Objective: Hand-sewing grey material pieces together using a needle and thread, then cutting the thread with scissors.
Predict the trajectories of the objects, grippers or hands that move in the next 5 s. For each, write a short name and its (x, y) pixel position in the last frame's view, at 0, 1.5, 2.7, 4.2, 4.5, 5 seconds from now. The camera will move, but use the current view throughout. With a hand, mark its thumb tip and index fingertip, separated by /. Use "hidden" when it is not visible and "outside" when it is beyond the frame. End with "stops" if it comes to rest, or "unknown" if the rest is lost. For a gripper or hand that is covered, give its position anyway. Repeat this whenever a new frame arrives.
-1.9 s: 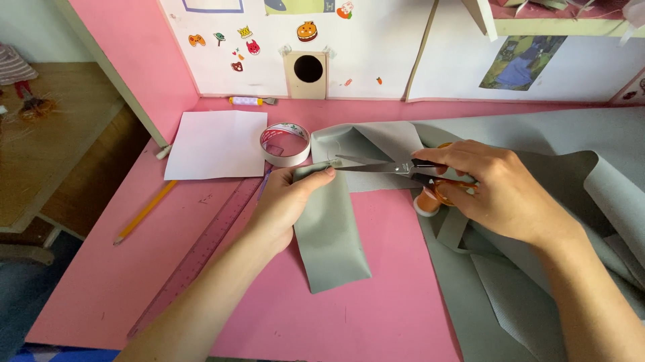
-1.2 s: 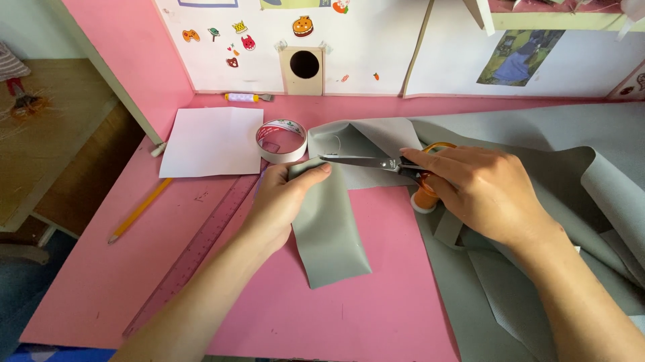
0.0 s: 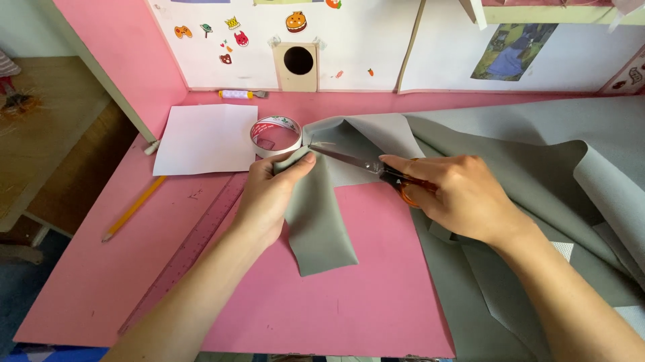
orange-handled scissors: (381, 169) (378, 163) (358, 185) (344, 189) (359, 177) (434, 120)
small folded grey fabric piece: (316, 213) (313, 209) (304, 201) (302, 196) (301, 197) (301, 204)
sewing needle with thread: hidden hidden (309, 113) (305, 110) (317, 91) (383, 54)
left hand: (314, 156)/(317, 154) (312, 153)/(312, 164) (309, 146)/(312, 148) (300, 136)/(305, 131) (310, 141)/(310, 128) (307, 152)/(312, 137)
right hand: (414, 187)/(384, 158) (412, 171)/(386, 148) (378, 208)/(360, 180) (361, 213)/(339, 196) (372, 202)/(352, 180) (437, 157)/(416, 126)

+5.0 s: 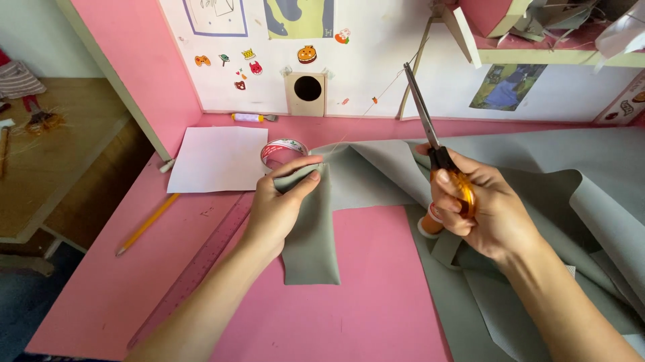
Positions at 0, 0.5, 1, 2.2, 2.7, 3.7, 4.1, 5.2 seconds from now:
orange-handled scissors: (435, 149) (398, 204) (424, 192) (461, 214) stops
small folded grey fabric piece: (309, 223) (311, 232) (310, 230) (355, 273) (339, 246) (327, 250) (325, 247) (330, 248)
sewing needle with thread: (388, 87) (330, 157) (312, 158) hidden (383, 213) (386, 186) (387, 175) (403, 175)
left hand: (316, 174)/(321, 161) (320, 184)/(333, 176) (318, 167)/(321, 165) (378, 225)/(382, 205) (350, 207)/(345, 197) (347, 208)/(344, 195) (345, 204)/(342, 193) (342, 200)/(339, 199)
right hand: (439, 182)/(419, 153) (426, 224)/(393, 199) (434, 211)/(430, 194) (386, 210)/(375, 211) (376, 235)/(374, 235) (361, 256)/(373, 260) (395, 196)/(387, 197) (406, 194)/(400, 207)

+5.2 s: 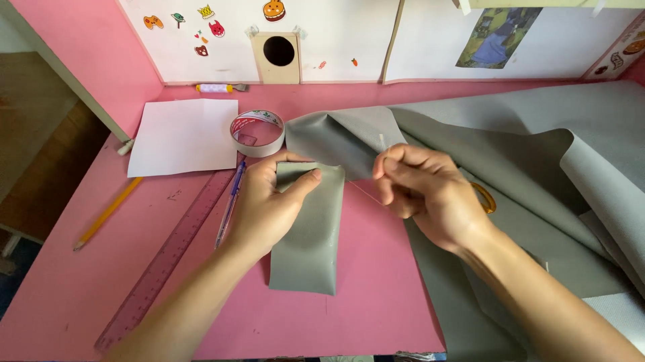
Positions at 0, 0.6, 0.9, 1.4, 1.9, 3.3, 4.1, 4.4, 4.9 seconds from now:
orange-handled scissors: (456, 183) (456, 183) (456, 183) (456, 183) (456, 183) (456, 183) (456, 183) (452, 185) (456, 163)
small folded grey fabric piece: (307, 227) (317, 234) (320, 234) (322, 235) (324, 235) (322, 239) (309, 217) stops
sewing needle with thread: (383, 143) (349, 184) (348, 181) (350, 182) (352, 183) (346, 184) (328, 168) (321, 161) (322, 163)
left hand: (318, 174)/(315, 173) (331, 184)/(333, 179) (336, 183)/(335, 176) (337, 180)/(337, 173) (338, 181)/(337, 174) (332, 191)/(344, 187) (312, 165)/(313, 163) (310, 161)/(309, 155) (312, 161)/(311, 156)
right hand: (387, 163)/(381, 179) (362, 196)/(346, 206) (363, 195)/(347, 205) (366, 195)/(348, 207) (367, 198)/(349, 208) (356, 197)/(342, 205) (491, 201)/(462, 177) (468, 198)/(462, 209) (482, 184)/(467, 178)

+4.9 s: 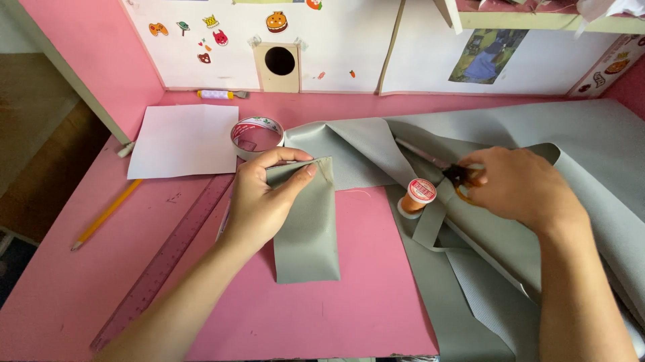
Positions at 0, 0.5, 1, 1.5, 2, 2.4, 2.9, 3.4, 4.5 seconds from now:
orange-handled scissors: (450, 171) (356, 171) (340, 185) stops
left hand: (312, 167)/(312, 162) (307, 168)/(310, 163) (308, 172)/(308, 177) (307, 171)/(311, 172) (304, 175)/(311, 165) (303, 174)/(310, 162) (305, 167)/(306, 159) (302, 169)/(307, 164) (301, 168)/(307, 169)
right hand: (474, 192)/(459, 186) (389, 197)/(368, 160) (361, 212)/(350, 170) (365, 211)/(352, 165) (360, 213)/(350, 169) (359, 215)/(347, 170) (369, 208)/(352, 173) (374, 198)/(352, 172) (362, 214)/(350, 171)

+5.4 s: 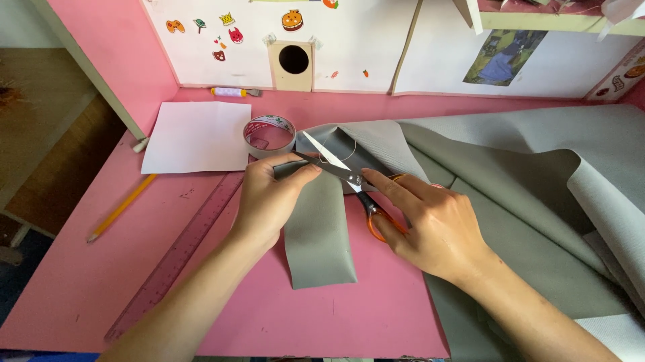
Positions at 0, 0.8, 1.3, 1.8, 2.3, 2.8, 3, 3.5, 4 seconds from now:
orange-handled scissors: (360, 184) (359, 186) (359, 186) (361, 183) (361, 185) (400, 153) (407, 164) (453, 180) (417, 194)
small folded grey fabric piece: (317, 224) (319, 226) (319, 224) (320, 225) (316, 223) (309, 146) (310, 152) (315, 165) (314, 167)
left hand: (318, 166)/(324, 163) (321, 166)/(324, 160) (319, 167)/(322, 157) (322, 166)/(322, 171) (318, 166)/(322, 168) (306, 152)/(318, 161) (304, 152)/(322, 162) (326, 168)/(327, 174) (323, 170)/(331, 181)
right hand: (378, 211)/(369, 171) (378, 217)/(366, 172) (377, 216)/(366, 172) (381, 206)/(373, 169) (378, 214)/(369, 171) (397, 194)/(410, 146) (426, 195)/(409, 161) (473, 211)/(436, 177) (455, 217)/(414, 213)

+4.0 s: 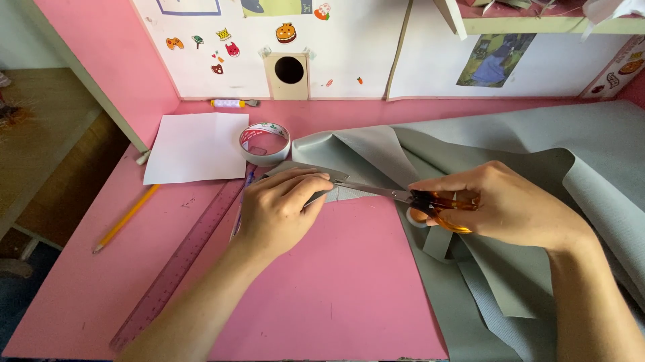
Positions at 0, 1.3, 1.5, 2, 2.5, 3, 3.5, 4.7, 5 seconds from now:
orange-handled scissors: (409, 197) (422, 182) (405, 193) (402, 196) (396, 192) (409, 184) (389, 199) (386, 203) (381, 198)
small folded grey fabric piece: (307, 174) (299, 171) (296, 169) (295, 169) (291, 169) (293, 171) (288, 170) stops
right hand: (446, 219)/(407, 216) (435, 210)/(413, 178) (436, 217)/(402, 187) (430, 223)/(398, 191) (427, 212)/(397, 182) (433, 208)/(402, 176) (418, 226)/(382, 191) (407, 232)/(379, 204) (412, 222)/(377, 196)

